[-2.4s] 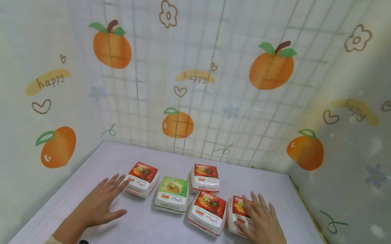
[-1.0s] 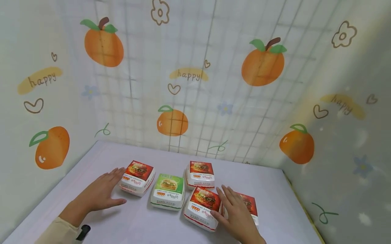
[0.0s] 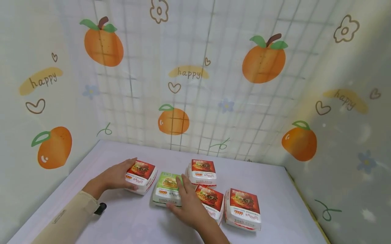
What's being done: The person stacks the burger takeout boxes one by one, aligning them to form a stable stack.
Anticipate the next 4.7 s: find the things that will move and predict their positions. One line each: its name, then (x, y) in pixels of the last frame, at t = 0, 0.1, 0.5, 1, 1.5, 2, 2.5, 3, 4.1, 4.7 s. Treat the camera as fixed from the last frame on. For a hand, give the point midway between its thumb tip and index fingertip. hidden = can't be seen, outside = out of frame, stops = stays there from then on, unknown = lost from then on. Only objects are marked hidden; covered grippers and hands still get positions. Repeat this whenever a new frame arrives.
red and white burger box: (141, 176) (141, 177) (141, 178) (143, 178) (144, 180) (143, 181) (141, 175) (151, 171) (167, 178) (170, 178)
red and white burger box: (208, 204) (209, 204) (221, 205) (222, 204) (222, 202) stops
red and white burger box: (243, 209) (244, 210) (256, 211) (258, 211) stops
left hand: (153, 170) (153, 171) (151, 172) (153, 172) (157, 175) (156, 176) (154, 171) (163, 168) (177, 172) (179, 174)

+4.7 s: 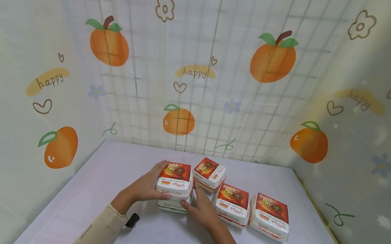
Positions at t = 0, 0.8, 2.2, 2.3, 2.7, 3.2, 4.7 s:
right hand: (200, 186) (201, 186) (211, 188) (214, 186) (223, 171) (224, 171) (227, 167)

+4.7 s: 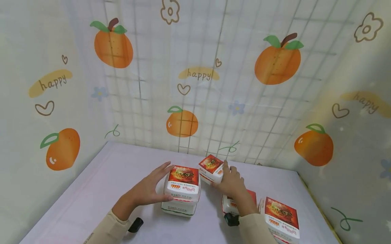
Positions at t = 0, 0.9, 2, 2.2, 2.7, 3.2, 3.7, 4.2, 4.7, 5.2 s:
red and white burger box: (212, 170) (210, 156) (196, 156) (194, 155) (187, 156) (185, 156) (187, 158) stops
left hand: (187, 177) (193, 165) (195, 156) (194, 154) (188, 148) (186, 147) (185, 145) (192, 155) (190, 156) (190, 158)
right hand: (230, 169) (230, 158) (216, 159) (216, 159) (215, 158) (213, 159) (213, 163) (218, 160) stops

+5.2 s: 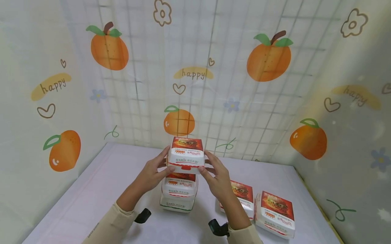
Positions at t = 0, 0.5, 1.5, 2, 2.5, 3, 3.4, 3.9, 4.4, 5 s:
red and white burger box: (186, 155) (184, 158) (183, 161) (182, 161) (183, 161) (183, 161) (183, 162) (183, 162) (182, 164) (182, 165)
left hand: (186, 154) (185, 158) (183, 163) (183, 163) (185, 162) (183, 162) (184, 162) (184, 163) (184, 165) (183, 166)
right hand: (213, 156) (211, 160) (210, 164) (211, 165) (211, 164) (209, 165) stops

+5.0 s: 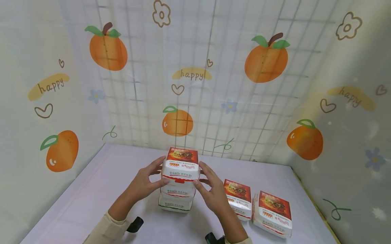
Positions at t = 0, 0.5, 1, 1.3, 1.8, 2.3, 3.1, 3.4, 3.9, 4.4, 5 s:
red and white burger box: (236, 199) (236, 199) (236, 199) (236, 199) (236, 199) (236, 199) (236, 199) (236, 199) (234, 199) (234, 199) (225, 199)
right hand: (208, 168) (208, 168) (207, 169) (207, 168) (206, 168) (207, 169) (218, 175) (228, 179) (235, 189) (241, 195) (233, 196)

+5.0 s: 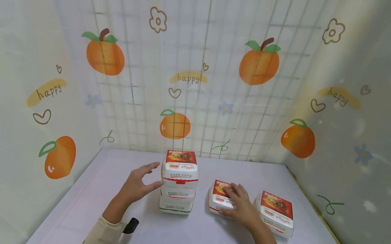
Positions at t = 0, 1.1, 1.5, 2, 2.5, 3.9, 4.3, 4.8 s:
red and white burger box: (224, 199) (224, 197) (224, 196) (222, 194) (220, 195) (215, 194) (214, 193) (224, 179)
left hand: (176, 171) (176, 169) (175, 169) (175, 168) (171, 166) (171, 164) (174, 162) (179, 160)
right hand: (232, 195) (240, 198) (240, 197) (239, 195) (238, 192) (230, 193) (230, 192) (241, 178)

